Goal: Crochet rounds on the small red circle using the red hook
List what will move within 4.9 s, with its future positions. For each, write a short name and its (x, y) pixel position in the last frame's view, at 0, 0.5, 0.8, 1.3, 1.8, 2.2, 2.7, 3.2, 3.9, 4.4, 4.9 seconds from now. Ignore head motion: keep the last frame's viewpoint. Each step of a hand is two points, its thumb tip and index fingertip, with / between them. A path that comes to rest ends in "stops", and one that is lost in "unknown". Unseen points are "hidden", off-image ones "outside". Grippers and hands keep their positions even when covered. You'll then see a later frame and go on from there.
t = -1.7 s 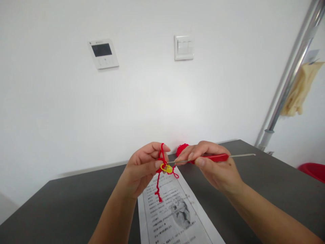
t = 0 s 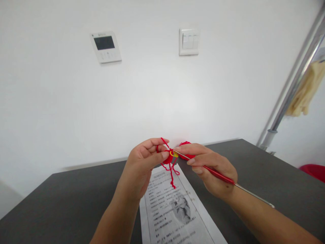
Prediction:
red-handled crochet hook: (211, 171) (213, 157) (216, 160) (213, 170) (213, 164) (218, 154) (222, 161) (219, 177) (209, 167) (203, 171) (201, 171)
small red crochet circle with yellow stitch marker: (169, 157) (172, 162) (172, 160) (171, 159) (172, 159) (173, 162) (172, 162) (170, 160) (175, 160) (170, 153) (171, 153)
left hand: (172, 153)/(168, 143) (174, 157)/(170, 149) (173, 155)/(170, 147) (166, 154)/(170, 148) (166, 155)/(172, 149) (174, 156)/(171, 146) (171, 156)/(171, 147) (166, 155)/(171, 149) (168, 156)/(175, 154) (166, 150)/(164, 138) (170, 149)/(165, 135)
right hand: (192, 168)/(185, 168) (198, 160)/(192, 163) (193, 159)/(188, 164) (187, 165)/(185, 171) (187, 162)/(184, 167) (199, 156)/(195, 158) (199, 161)/(194, 167) (191, 173)/(185, 174) (183, 162)/(179, 168) (184, 167)/(179, 167) (183, 166)/(177, 164)

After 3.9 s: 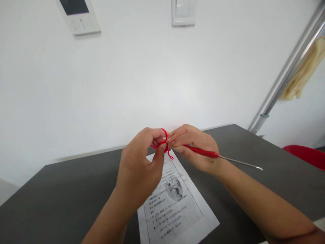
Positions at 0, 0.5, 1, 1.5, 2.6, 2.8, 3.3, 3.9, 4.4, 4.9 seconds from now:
red-handled crochet hook: (201, 152) (194, 156) (192, 156) (185, 154) (181, 155) (185, 143) (186, 134) (189, 147) (193, 143) (192, 149)
small red crochet circle with yellow stitch marker: (166, 147) (161, 140) (162, 139) (165, 138) (156, 132) (156, 132) (153, 132) (156, 138) (159, 139) (159, 139)
left hand: (159, 143)/(166, 141) (157, 137)/(154, 124) (161, 136)/(156, 122) (166, 133)/(161, 123) (150, 132)/(156, 128) (151, 132)/(157, 127) (152, 131)/(154, 126) (160, 139)/(160, 131) (162, 138)/(161, 129) (165, 139)/(164, 127)
right hand: (174, 148)/(170, 154) (175, 153)/(169, 153) (173, 152)/(167, 150) (176, 151)/(167, 148) (166, 146)/(160, 147) (171, 139)/(163, 139) (171, 130)/(168, 132) (174, 145)/(164, 142) (181, 144)/(170, 144) (176, 148)/(164, 144)

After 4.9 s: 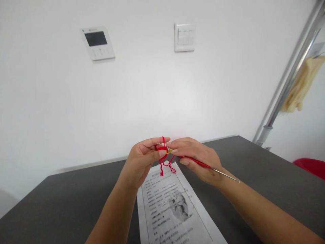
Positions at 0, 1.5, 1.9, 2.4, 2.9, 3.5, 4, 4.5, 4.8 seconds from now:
red-handled crochet hook: (197, 161) (194, 159) (202, 162) (208, 164) (203, 154) (208, 168) (207, 166) (207, 161) (211, 157)
small red crochet circle with yellow stitch marker: (164, 151) (163, 156) (151, 157) (151, 159) (157, 162) (171, 162) (171, 158) (170, 160) (169, 160)
left hand: (170, 151)/(169, 140) (166, 153)/(173, 140) (156, 154)/(164, 137) (153, 155)/(164, 143) (162, 157)/(164, 147) (177, 159)/(177, 143) (172, 154)/(173, 141) (172, 155)/(172, 144) (170, 156)/(169, 146)
right hand: (181, 160)/(169, 156) (180, 159)/(167, 156) (185, 164)/(171, 161) (192, 166)/(176, 166) (197, 152)/(189, 153) (184, 164)/(190, 166) (181, 160)/(176, 161) (183, 161)/(178, 159) (189, 158)/(182, 161)

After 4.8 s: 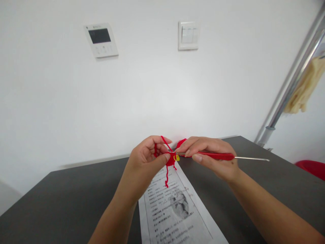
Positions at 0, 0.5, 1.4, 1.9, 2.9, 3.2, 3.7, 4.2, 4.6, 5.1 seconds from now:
red-handled crochet hook: (214, 156) (221, 159) (218, 177) (218, 165) (203, 171) (193, 168) (188, 172) (197, 145) (196, 158) (197, 162)
small red crochet circle with yellow stitch marker: (171, 159) (173, 158) (169, 154) (169, 154) (174, 151) (171, 146) (161, 143) (165, 149) (165, 151) (166, 152)
left hand: (173, 154)/(172, 144) (171, 153)/(171, 144) (163, 151)/(170, 154) (165, 152)/(173, 158) (175, 145)/(168, 136) (170, 145)/(165, 134) (157, 142)/(160, 132) (168, 147)/(166, 141) (171, 150)/(169, 144) (175, 153)/(174, 140)
right hand: (192, 156)/(185, 159) (192, 156)/(187, 163) (188, 166)/(178, 167) (191, 157)/(181, 162) (185, 164)/(176, 157) (177, 157)/(172, 151) (174, 159)/(167, 154) (182, 142)/(176, 147) (181, 157)/(170, 153) (179, 161)/(172, 157)

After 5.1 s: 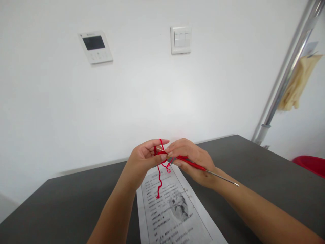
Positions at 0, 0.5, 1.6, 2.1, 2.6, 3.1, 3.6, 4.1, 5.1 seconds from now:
red-handled crochet hook: (192, 163) (187, 159) (201, 160) (208, 161) (206, 164) (205, 160) (204, 168) (203, 165) (203, 157)
small red crochet circle with yellow stitch marker: (162, 155) (165, 149) (151, 155) (152, 161) (150, 164) (159, 155) (170, 162) (170, 160) (168, 159)
left hand: (171, 156)/(170, 143) (167, 147)/(161, 134) (155, 150)/(158, 143) (156, 156)/(163, 152) (152, 160)/(161, 156) (166, 154)/(165, 149) (179, 161)/(177, 154) (179, 159)/(177, 153) (171, 155)/(168, 145)
right hand: (174, 163)/(167, 160) (173, 155)/(167, 152) (182, 160)/(175, 159) (189, 164)/(181, 162) (189, 166)/(180, 166) (186, 162)/(178, 158) (180, 165)/(186, 167) (180, 162)/(173, 160) (181, 158)/(179, 157)

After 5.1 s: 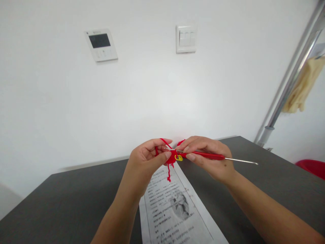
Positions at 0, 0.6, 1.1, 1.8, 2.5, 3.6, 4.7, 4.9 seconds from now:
red-handled crochet hook: (207, 156) (211, 154) (219, 158) (219, 162) (204, 166) (194, 167) (199, 145) (196, 144)
small red crochet circle with yellow stitch marker: (172, 157) (171, 158) (173, 159) (172, 157) (169, 151) (164, 146) (163, 144) (163, 148)
left hand: (175, 153)/(172, 143) (172, 153)/(170, 142) (172, 153)/(171, 143) (170, 151)/(171, 143) (167, 149)/(165, 135) (158, 145)/(165, 136) (160, 142)/(162, 139) (167, 146)/(166, 140)
right hand: (185, 156)/(183, 155) (193, 154)/(189, 157) (194, 157)/(192, 163) (192, 155)/(187, 164) (185, 161)/(178, 161) (178, 159)/(169, 159) (182, 141)/(182, 143) (183, 142)/(180, 143)

